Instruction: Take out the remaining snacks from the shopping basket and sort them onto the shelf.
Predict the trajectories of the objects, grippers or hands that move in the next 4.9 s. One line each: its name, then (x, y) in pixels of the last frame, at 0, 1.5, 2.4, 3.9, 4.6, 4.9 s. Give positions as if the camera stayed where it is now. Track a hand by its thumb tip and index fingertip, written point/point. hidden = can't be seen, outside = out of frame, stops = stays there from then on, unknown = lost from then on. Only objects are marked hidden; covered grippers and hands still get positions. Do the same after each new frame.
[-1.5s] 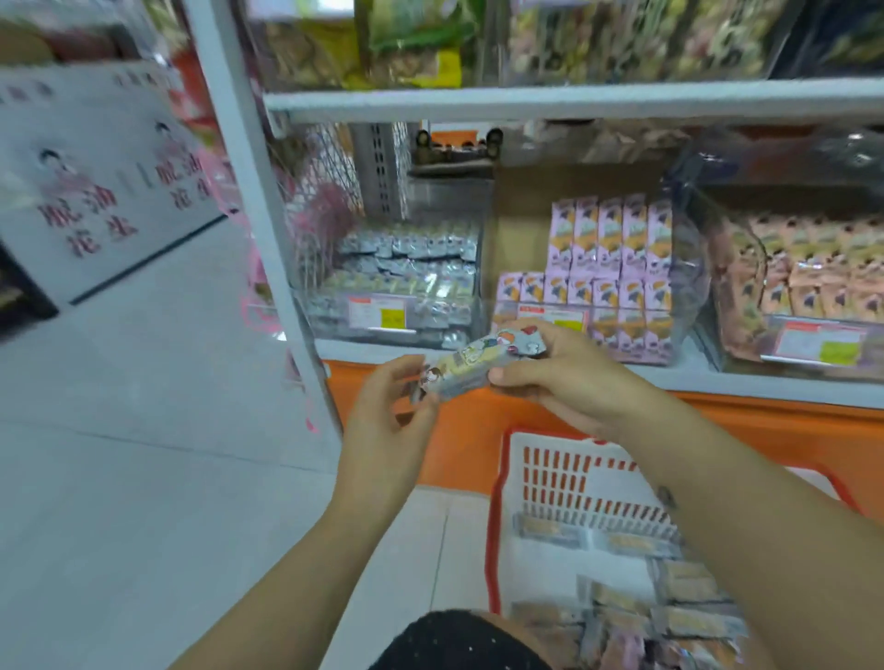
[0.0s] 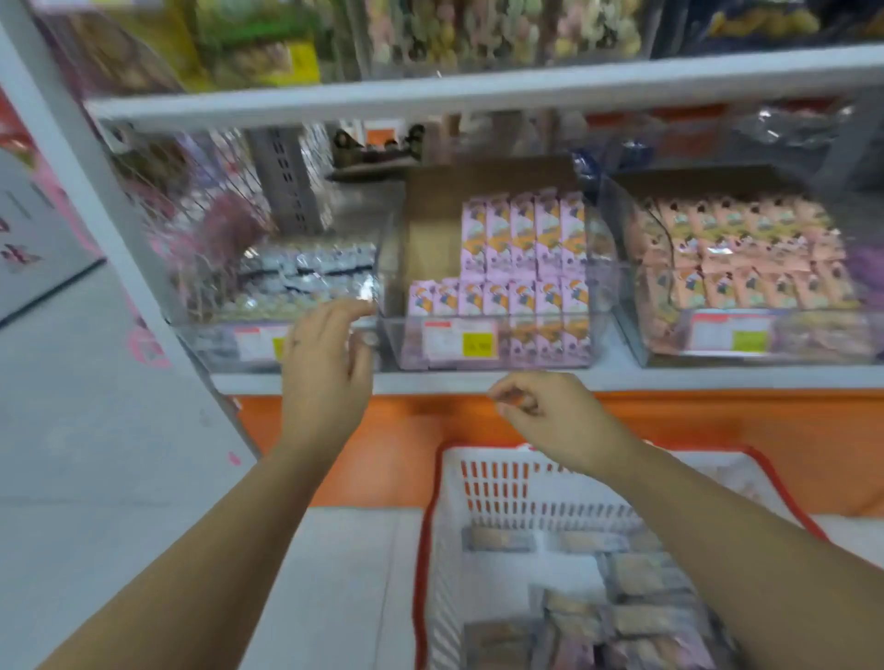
silver wrapped snack bar: hidden (527, 513) (322, 281) hidden hidden hidden
silver wrapped snack bar: hidden hidden hidden hidden (516, 569) (494, 487)
left hand: (358, 336)/(372, 309) (475, 486)/(493, 486) (314, 282)/(299, 268) (442, 533)/(451, 494) (443, 544)/(457, 510) (443, 489)/(449, 452)
right hand: (502, 406)/(488, 398) (559, 504)/(532, 480) (433, 389)/(427, 340) (531, 656)/(548, 625) (492, 554)/(509, 520) (461, 469)/(484, 438)

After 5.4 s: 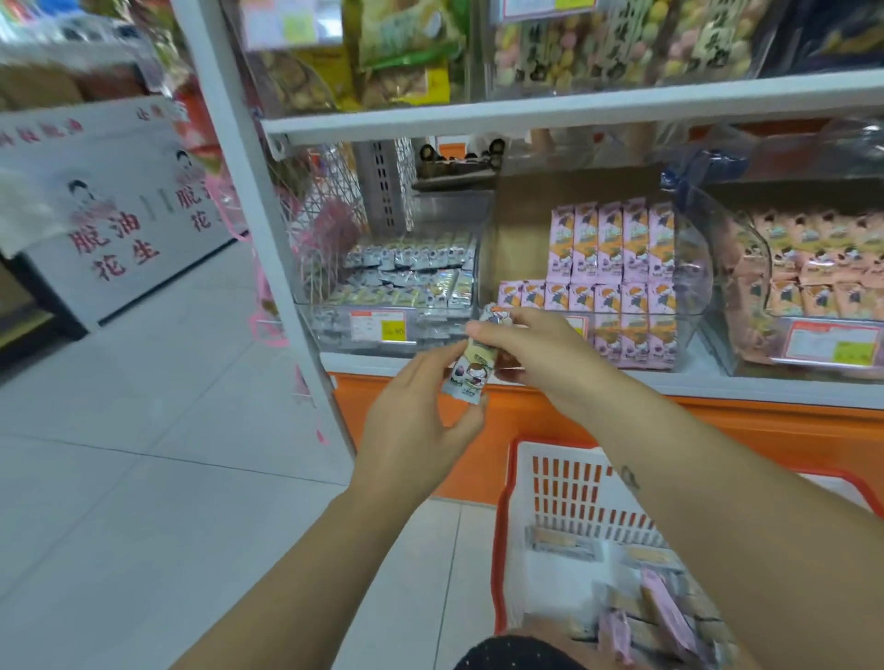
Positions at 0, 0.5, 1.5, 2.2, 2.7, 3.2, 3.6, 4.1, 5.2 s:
silver wrapped snack bar: (477, 359) (403, 267) hidden hidden hidden hidden hidden hidden hidden
silver wrapped snack bar: (564, 543) (564, 543) (564, 543) (564, 543) (561, 548) (569, 457) (460, 351) (374, 253) hidden
left hand: (481, 394)/(467, 336) (401, 280)/(392, 250) (508, 462)/(513, 438) (511, 494)/(523, 464) (511, 494)/(524, 465) (505, 460)/(523, 459) (461, 374)/(460, 355) (371, 265)/(361, 256) (498, 478)/(513, 461)
right hand: (465, 327)/(475, 334) (505, 349)/(506, 301) (620, 462)/(599, 458) (577, 565)/(564, 541) (567, 564)/(568, 563) (572, 463)/(601, 459) (451, 365)/(480, 377) (509, 355)/(519, 308) (593, 472)/(579, 464)

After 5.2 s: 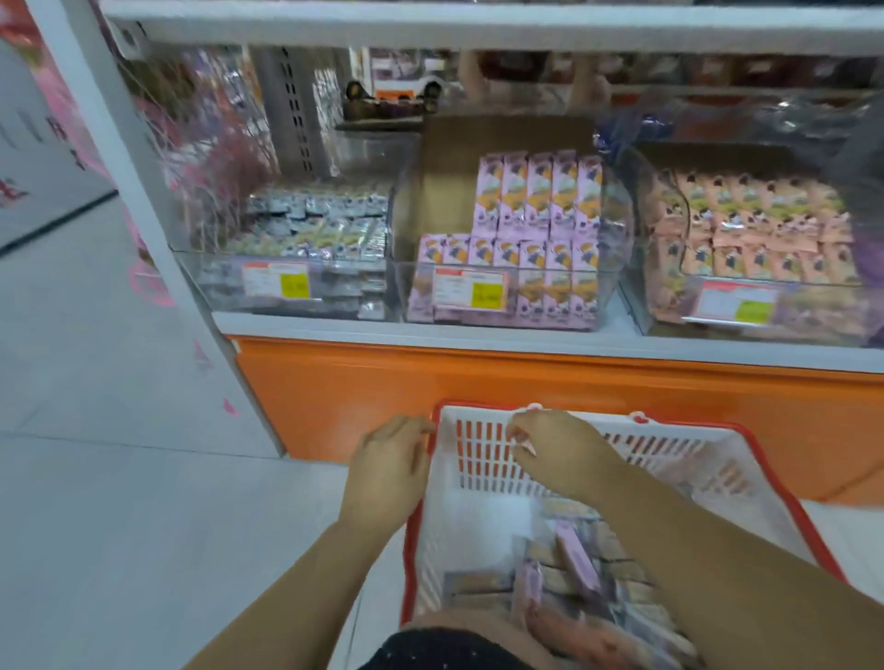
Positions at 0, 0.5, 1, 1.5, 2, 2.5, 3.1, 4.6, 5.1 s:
silver wrapped snack bar: hidden hidden hidden (503, 517) (480, 431) (387, 398) (278, 237) hidden hidden
left hand: (416, 448)/(434, 429) (434, 468)/(447, 449) (433, 471)/(451, 463) (432, 474)/(450, 459) (427, 423)/(427, 411) (379, 381)/(389, 365) (269, 257)/(263, 234) (438, 463)/(444, 431) (432, 466)/(445, 444)
right hand: (514, 438)/(501, 430) (502, 542)/(492, 530) (510, 565)/(508, 563) (501, 524)/(502, 512) (518, 426)/(461, 421) (400, 432)/(347, 402) (386, 319)/(394, 243) (598, 488)/(589, 476) (625, 555)/(625, 512)

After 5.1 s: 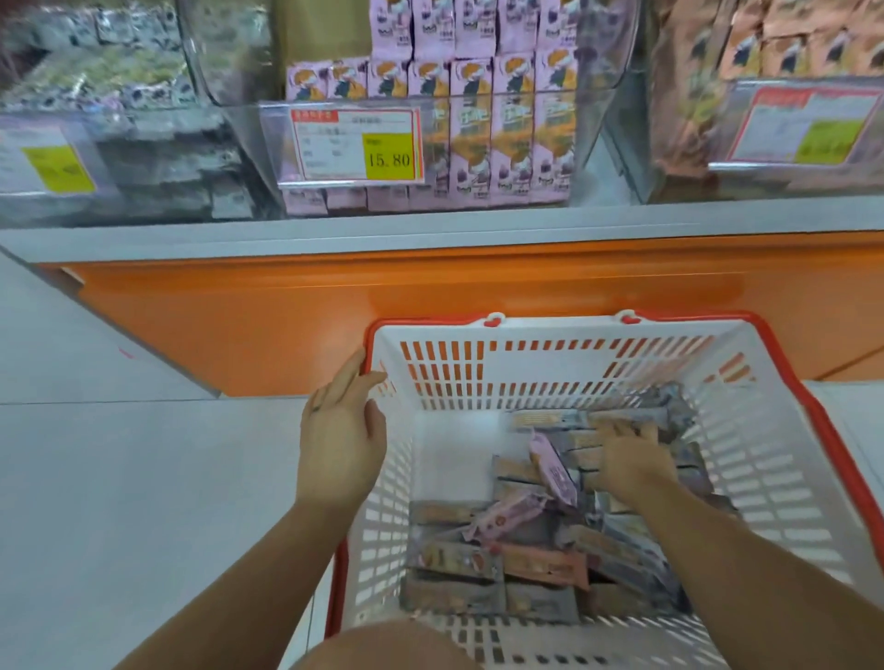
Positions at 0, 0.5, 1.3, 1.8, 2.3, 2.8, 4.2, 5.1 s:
silver wrapped snack bar: hidden hidden (395, 268) (138, 231) outside outside hidden hidden
left hand: (365, 406)/(382, 376) (363, 407)/(383, 380) (336, 300)/(356, 259) (79, 224)/(138, 157) outside outside (366, 409)/(387, 371) (371, 410)/(393, 381)
right hand: (604, 464)/(604, 418) (621, 461)/(607, 456) (438, 288)/(402, 232) (182, 219)/(48, 153) outside (180, 200)/(133, 92) (528, 451)/(516, 467) (484, 455)/(468, 413)

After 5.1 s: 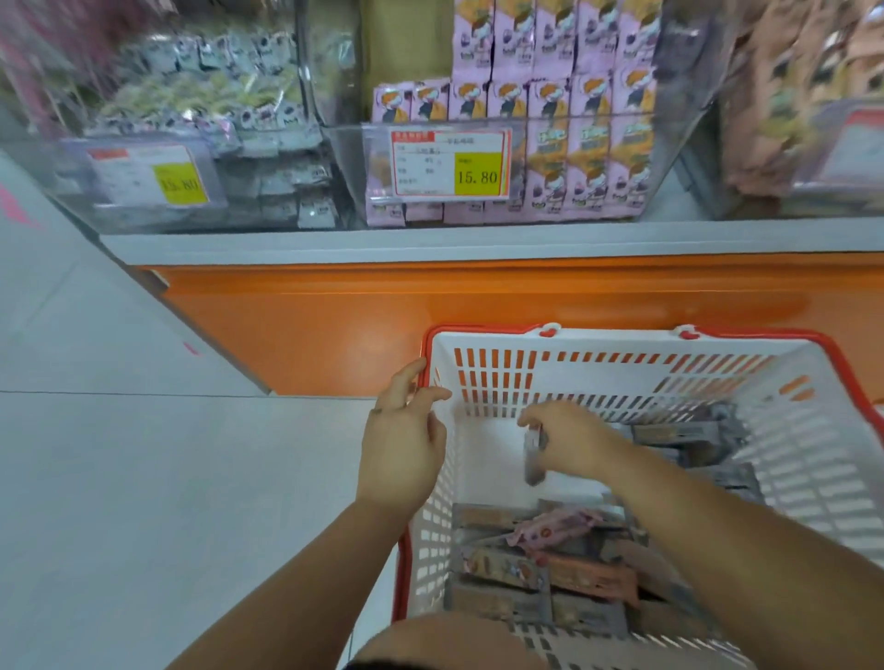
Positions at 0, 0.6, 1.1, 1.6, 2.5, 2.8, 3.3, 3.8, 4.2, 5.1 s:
silver wrapped snack bar: (535, 453) (437, 357) outside (74, 83) hidden hidden hidden hidden hidden hidden
silver wrapped snack bar: (489, 517) (489, 517) (489, 517) (489, 517) (489, 517) (489, 517) (482, 505) (484, 394) (298, 312) hidden
left hand: (429, 413)/(450, 386) (382, 376)/(373, 319) outside (42, 104)/(59, 118) (402, 391)/(417, 351) (427, 400)/(432, 349) (431, 399)/(439, 352) (434, 403)/(442, 360) (295, 345)/(277, 297) outside
right hand: (534, 463)/(517, 420) (479, 336)/(435, 316) (234, 86)/outside (304, 138)/outside (545, 384)/(524, 370) (557, 450)/(550, 452) (500, 494)/(497, 492) (492, 389)/(472, 397) (349, 313)/(303, 300) (262, 167)/(250, 64)

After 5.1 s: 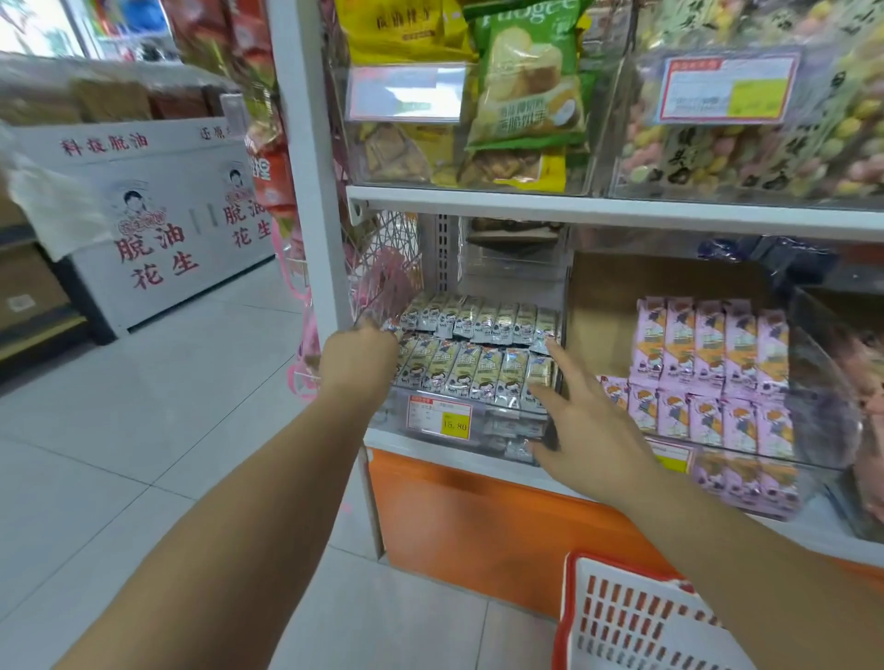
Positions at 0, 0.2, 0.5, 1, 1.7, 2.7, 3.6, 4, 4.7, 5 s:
pink wrapped snack bar: outside outside outside outside outside outside (803, 630) (773, 501) (628, 324) (629, 324)
left hand: (361, 354)/(370, 343) (366, 350)/(372, 351) (378, 360)/(393, 347) (443, 368)/(443, 349) (580, 646)/(597, 614) (571, 650)/(596, 632) (792, 603)/(788, 574) (794, 521)/(788, 469) (631, 338)/(607, 318) (633, 348)/(614, 328)
right hand: (521, 434)/(522, 372) (520, 434)/(520, 372) (520, 435)/(520, 376) (538, 443)/(525, 386) outside outside (872, 624)/(835, 614) (826, 508)/(808, 508) (762, 461)/(778, 397) (770, 461)/(767, 407)

